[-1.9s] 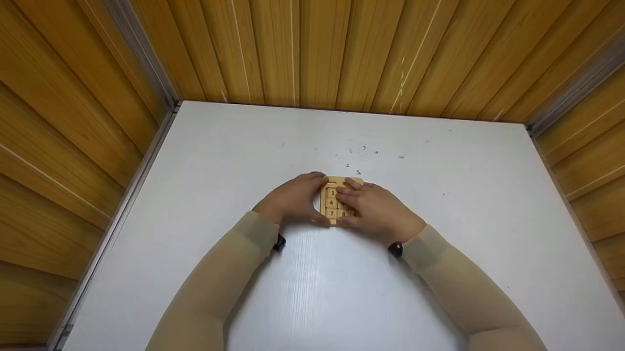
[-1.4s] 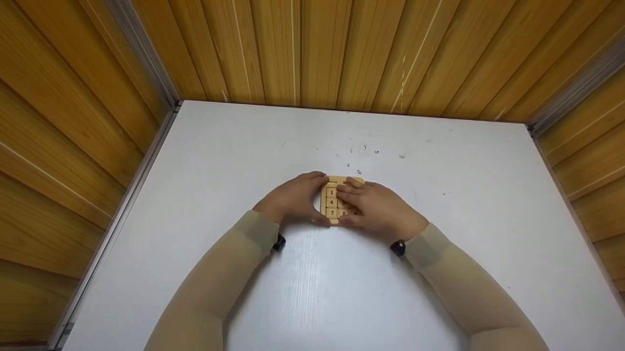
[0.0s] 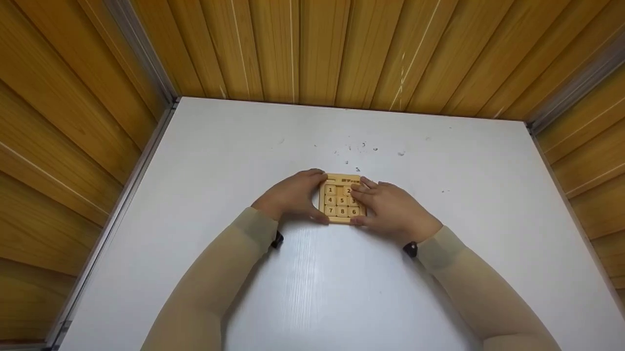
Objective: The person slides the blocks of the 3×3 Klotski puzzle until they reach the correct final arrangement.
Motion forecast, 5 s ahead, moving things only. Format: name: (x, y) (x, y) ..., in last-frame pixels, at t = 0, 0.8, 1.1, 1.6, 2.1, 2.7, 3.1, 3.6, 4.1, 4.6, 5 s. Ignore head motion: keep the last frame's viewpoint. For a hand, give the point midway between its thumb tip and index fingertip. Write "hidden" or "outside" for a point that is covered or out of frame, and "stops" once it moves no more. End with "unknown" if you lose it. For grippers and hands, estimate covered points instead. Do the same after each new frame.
right hand: (356, 209) (350, 209) (355, 212) (361, 222) (362, 221) (361, 215) (360, 211) (363, 214) (370, 230) (366, 235) (365, 234)

